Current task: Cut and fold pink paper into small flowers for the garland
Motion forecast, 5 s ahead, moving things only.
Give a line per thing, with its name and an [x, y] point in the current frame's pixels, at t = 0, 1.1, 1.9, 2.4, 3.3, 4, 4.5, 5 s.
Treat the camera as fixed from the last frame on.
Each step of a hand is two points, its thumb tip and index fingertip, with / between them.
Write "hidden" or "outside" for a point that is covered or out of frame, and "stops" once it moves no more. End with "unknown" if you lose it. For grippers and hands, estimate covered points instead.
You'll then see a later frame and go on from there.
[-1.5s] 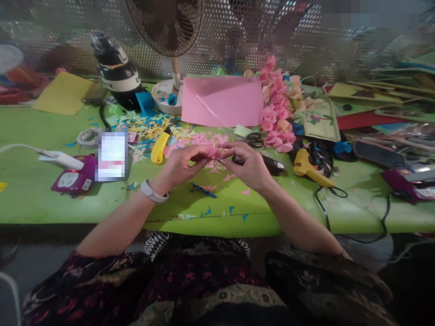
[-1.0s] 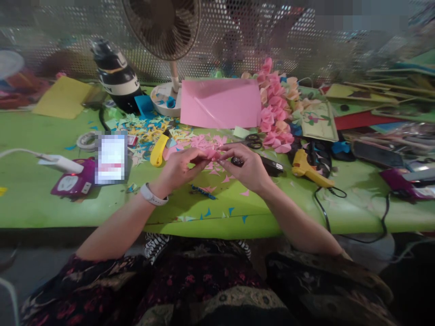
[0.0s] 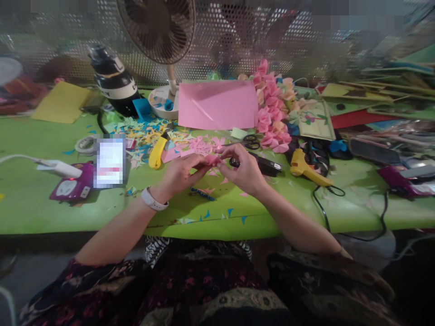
left hand: [209, 169]/[210, 165] [212, 166]/[208, 164] [211, 167]/[208, 165] [210, 165]/[207, 163] [208, 164]/[208, 160] [207, 164]/[211, 155] [207, 165]/[211, 158] [209, 165]/[207, 161]
right hand: [216, 163]/[223, 160] [216, 166]/[216, 156] [217, 165]/[214, 161] [218, 164]/[214, 160] [218, 163]/[216, 156] [218, 162]/[215, 159] [218, 163]/[212, 158] [218, 162]/[218, 153]

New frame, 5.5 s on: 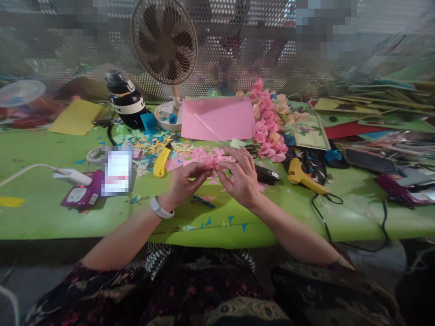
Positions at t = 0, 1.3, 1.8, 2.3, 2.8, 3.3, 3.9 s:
left hand: [210, 173]/[209, 170] [210, 174]/[212, 171] [209, 176]/[213, 174] [205, 172]/[211, 166] [204, 172]/[208, 165] [206, 167]/[205, 171] [204, 165]/[203, 166]
right hand: [218, 170]/[215, 166] [220, 169]/[217, 168] [219, 169]/[218, 165] [227, 163]/[227, 155] [223, 166]/[219, 164] [218, 167]/[217, 158] [220, 164]/[217, 164]

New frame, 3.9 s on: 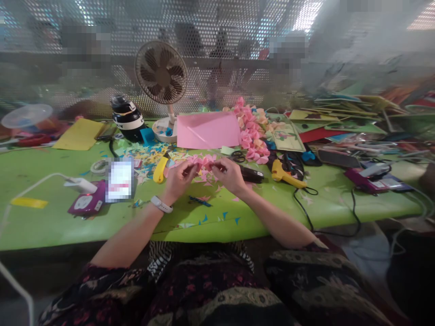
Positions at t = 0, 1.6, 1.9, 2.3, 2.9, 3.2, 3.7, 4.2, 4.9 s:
small pink paper flower: [206, 163] [239, 137] hidden hidden hidden hidden hidden hidden hidden
pink paper strip: [169, 170] [169, 170] [170, 170] [171, 170] [173, 170] [173, 165] [171, 150] [197, 165] [201, 166]
left hand: [199, 168]/[198, 170] [203, 174]/[203, 178] [179, 157]/[182, 156] [188, 174]/[184, 166] [170, 176]/[169, 173] [166, 170]/[169, 172] [165, 155]/[167, 151] [195, 166]/[194, 163] [197, 164]/[199, 167]
right hand: [212, 167]/[210, 168] [234, 141]/[231, 142] [206, 172]/[203, 173] [208, 176]/[205, 177] [207, 179]/[204, 181] [207, 179]/[204, 181] [207, 176]/[203, 176] [213, 169]/[205, 166] [208, 176]/[201, 174]

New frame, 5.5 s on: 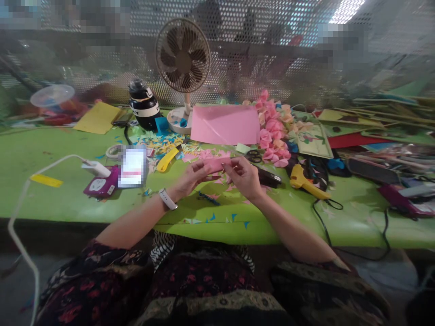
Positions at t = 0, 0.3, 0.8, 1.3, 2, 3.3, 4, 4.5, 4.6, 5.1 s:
pink paper strip: [216, 164] [215, 164] [213, 164] [213, 164] [216, 166] [215, 167] [215, 168] [223, 156] [222, 155] [216, 163]
left hand: [211, 165]/[218, 162] [217, 170]/[218, 162] [217, 168]/[217, 163] [216, 168]/[216, 165] [219, 173]/[216, 163] [219, 174]/[216, 162] [217, 175]/[216, 165] [202, 155]/[201, 148] [207, 154]/[209, 155] [212, 159]/[209, 167]
right hand: [223, 166]/[228, 169] [222, 168]/[226, 169] [221, 168]/[226, 170] [221, 167]/[228, 169] [219, 169]/[229, 175] [215, 172]/[224, 176] [216, 172]/[224, 179] [226, 161]/[231, 172] [224, 164]/[225, 172] [212, 176]/[215, 180]

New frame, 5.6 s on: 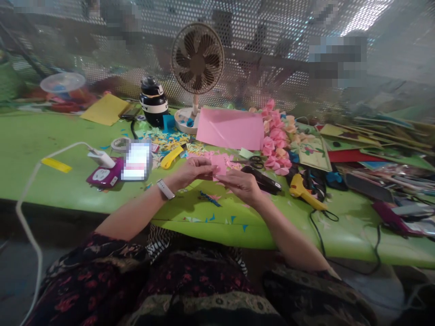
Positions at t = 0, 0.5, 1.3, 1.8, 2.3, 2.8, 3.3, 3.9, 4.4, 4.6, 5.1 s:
pink paper strip: [219, 166] [220, 168] [224, 168] [224, 170] [226, 169] [222, 175] [220, 172] [221, 169] [206, 152] [206, 155] [208, 162]
left hand: [217, 168]/[212, 172] [221, 171]/[214, 171] [222, 173]/[223, 172] [224, 173]/[224, 175] [223, 173]/[221, 176] [227, 181]/[224, 183] [224, 179]/[218, 182] [223, 172]/[218, 176] [211, 153]/[206, 158] [211, 154]/[206, 160] [216, 161]/[209, 164]
right hand: [222, 183]/[212, 181] [224, 181]/[216, 180] [228, 170]/[231, 177] [226, 170]/[230, 178] [231, 168]/[235, 174] [225, 171]/[230, 180] [224, 172]/[230, 181] [222, 172]/[228, 180] [243, 161]/[246, 169] [271, 148]/[272, 156] [260, 165]/[254, 159]

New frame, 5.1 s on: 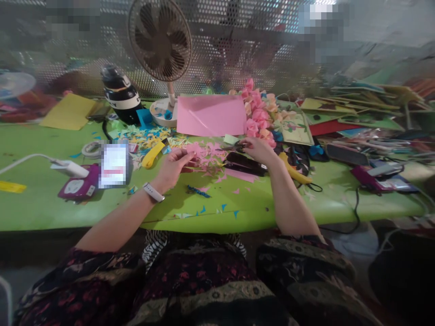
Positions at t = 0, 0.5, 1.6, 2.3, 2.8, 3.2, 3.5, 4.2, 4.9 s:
pink paper strip: [191, 155] [193, 155] [186, 144] [188, 145] [188, 146] [189, 147] [188, 146] [189, 148] [191, 149]
black-handled scissors: [241, 146] [241, 148] [215, 158] [211, 164] stops
left hand: [198, 153]/[193, 157] [199, 154]/[197, 158] [188, 143]/[188, 150] [192, 146]/[191, 153] stops
right hand: [247, 150]/[240, 145] [247, 153]/[242, 148] [207, 170]/[217, 167] [203, 174]/[213, 171] [203, 174]/[212, 171] [203, 173]/[215, 171] stops

